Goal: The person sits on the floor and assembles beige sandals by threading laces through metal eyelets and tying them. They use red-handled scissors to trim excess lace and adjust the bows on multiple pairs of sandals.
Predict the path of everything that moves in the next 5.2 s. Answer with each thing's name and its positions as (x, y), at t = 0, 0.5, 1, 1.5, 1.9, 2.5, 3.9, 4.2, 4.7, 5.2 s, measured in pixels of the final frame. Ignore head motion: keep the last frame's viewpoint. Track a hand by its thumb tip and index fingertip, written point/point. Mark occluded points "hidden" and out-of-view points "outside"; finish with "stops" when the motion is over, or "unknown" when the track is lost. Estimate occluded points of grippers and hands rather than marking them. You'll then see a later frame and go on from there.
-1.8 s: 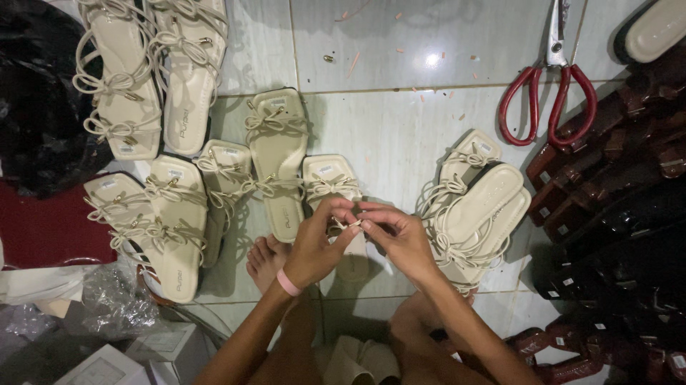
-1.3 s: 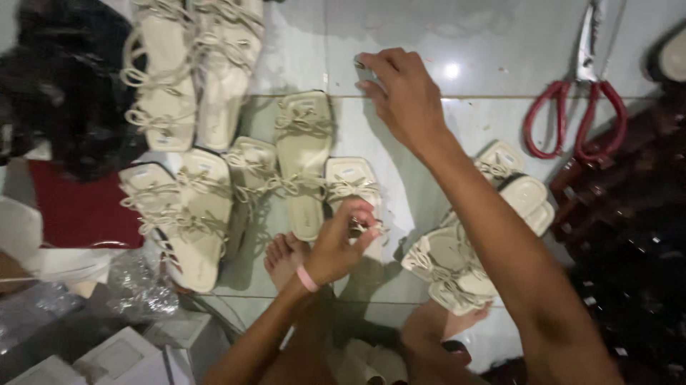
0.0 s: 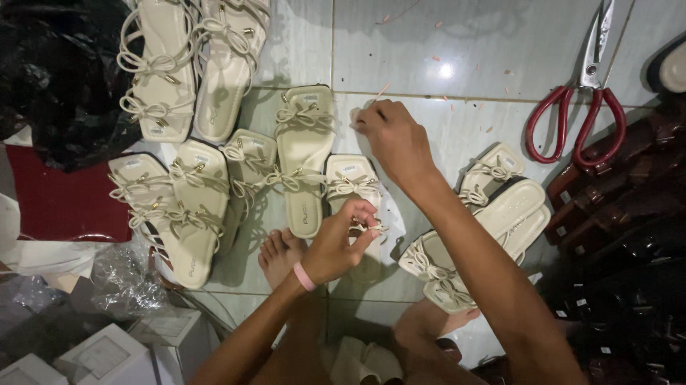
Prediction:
small gold metal lace cap: (357, 125) (390, 217) (388, 222) (381, 227) (379, 227) (376, 226) (375, 219) (374, 219) (376, 217) hidden
left hand: (375, 234)/(371, 212) (374, 235)/(371, 213) (373, 234)/(370, 212) (373, 236)/(370, 213) (374, 234)/(370, 212) (374, 231)/(367, 211) (364, 232)/(353, 202) (351, 220)/(353, 211) (349, 221)/(349, 210) (334, 218)/(289, 189)
right hand: (361, 126)/(363, 116) (405, 207)/(397, 205) (395, 217)/(391, 216) (386, 219)/(381, 221) (384, 221)/(381, 225) (383, 222)/(381, 224) (383, 224)/(379, 215) (382, 225)/(378, 218) (381, 226)/(379, 212) (377, 228)/(392, 195)

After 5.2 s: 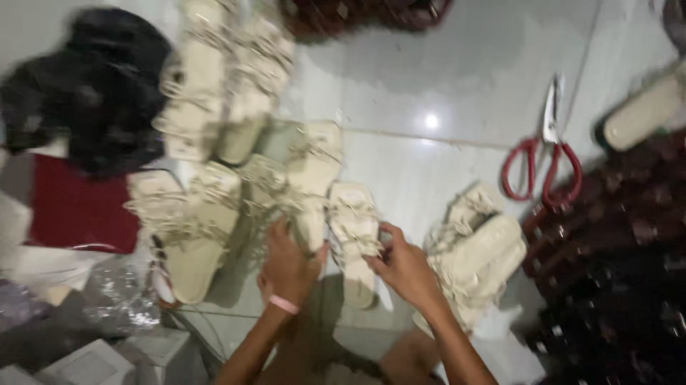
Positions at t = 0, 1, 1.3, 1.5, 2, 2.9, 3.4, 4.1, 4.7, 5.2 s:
beige lace-up sandal: (355, 244) (360, 182) stops
beige lace-up sandal: (474, 260) (474, 260) (474, 260) (474, 260) (474, 260) (474, 260) (445, 231) (367, 252) stops
left hand: (327, 247)/(287, 217) (179, 225)/(184, 197) (311, 191)/(315, 163) (359, 137)/(372, 95) (263, 186)/(290, 244) (254, 161)/(244, 139) (406, 226)/(409, 186) (179, 125)/(129, 90) (20, 56)/(18, 57) (82, 157)/(52, 156)
right hand: (368, 259)/(383, 228) (369, 236)/(371, 216) (401, 248)/(397, 229) (416, 254)/(408, 234) (557, 343)/(532, 308) (480, 239)/(493, 235) (425, 215)/(427, 196) (286, 220)/(302, 183) (172, 178)/(151, 120) (190, 165)/(182, 110)

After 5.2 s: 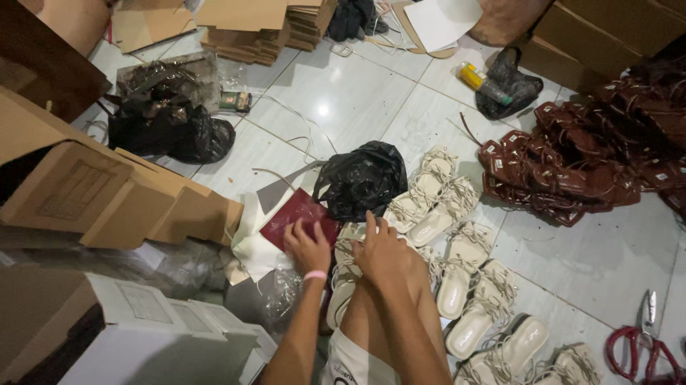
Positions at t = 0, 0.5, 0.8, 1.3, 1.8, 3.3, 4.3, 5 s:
large black plastic bag: (367, 180) (367, 180) (367, 180) (367, 180) (367, 180) (367, 180) (373, 181) (387, 190)
small black plastic bag: (336, 184) (336, 184) (345, 195) (291, 158) (292, 173) stops
small clear packet of gold metal caps: hidden hidden hidden hidden hidden (355, 219) (389, 189) (427, 198)
left hand: (318, 207)/(297, 198) (328, 235)/(305, 210) (327, 249)/(306, 223) (326, 264)/(306, 239) (327, 269)/(307, 245) (327, 268)/(306, 243) (328, 267)/(307, 242) (324, 261)/(305, 237)
right hand: (351, 242)/(370, 209) (345, 225)/(349, 182) (355, 212)/(350, 190) (321, 186)/(316, 165) (394, 192)/(412, 181) (364, 223)/(363, 212) (393, 197)/(399, 191) (430, 207)/(435, 206)

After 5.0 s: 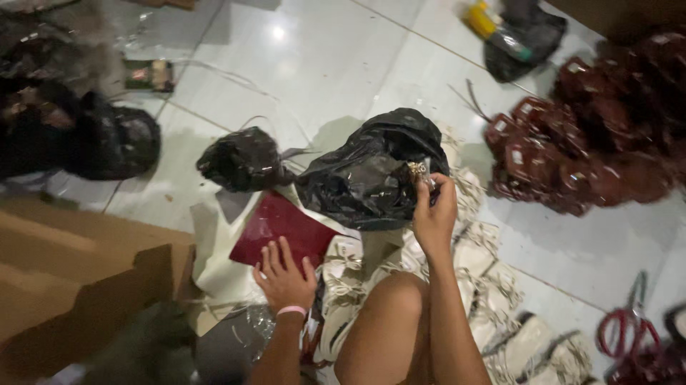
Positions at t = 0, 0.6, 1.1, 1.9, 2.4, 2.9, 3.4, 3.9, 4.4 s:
beige lace-up sandal: hidden (518, 371) (518, 371) (518, 371) (512, 345) (525, 374) (488, 355) stops
large black plastic bag: (375, 171) (569, 339) outside outside outside outside outside outside outside
small clear packet of gold metal caps: (420, 172) (593, 373) outside outside outside outside outside outside outside
left hand: (305, 252)/(279, 228) (293, 226)/(264, 201) (453, 308)/(463, 275) (456, 304)/(478, 291) (458, 372)/(494, 357) (487, 377)/(523, 355) (488, 367)/(473, 316) (485, 355)/(495, 308) (467, 359)/(483, 364)
right hand: (424, 183)/(430, 180) (584, 376)/(590, 378) outside outside outside outside outside outside outside

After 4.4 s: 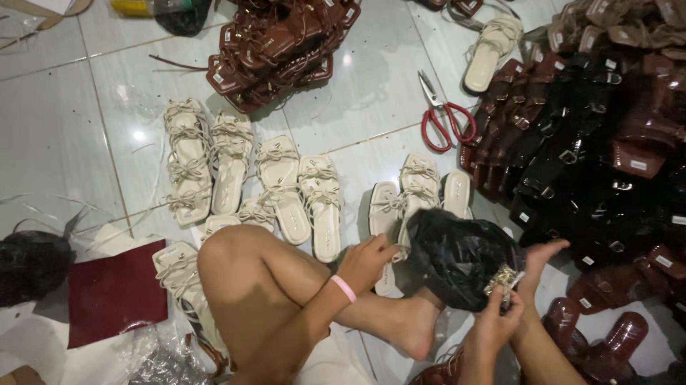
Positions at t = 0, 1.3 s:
small clear packet of gold metal caps: (503, 283) (485, 280)
left hand: (384, 255)/(397, 247) (393, 213)/(371, 173)
right hand: (499, 281)/(507, 281) (479, 283)/(487, 283)

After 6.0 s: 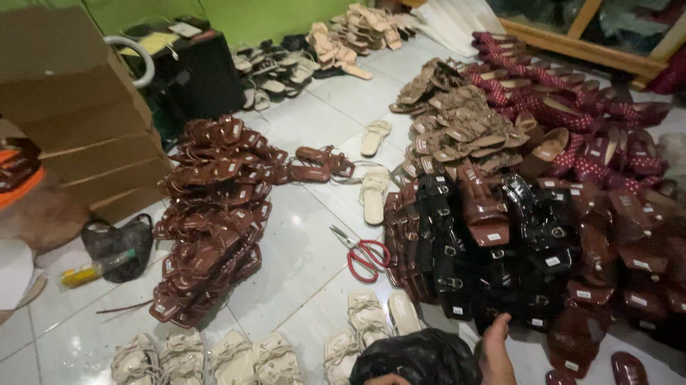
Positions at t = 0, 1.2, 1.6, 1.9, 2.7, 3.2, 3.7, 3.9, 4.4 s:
right hand: (462, 319)/(466, 316) outside outside outside/(386, 384) outside outside outside outside outside

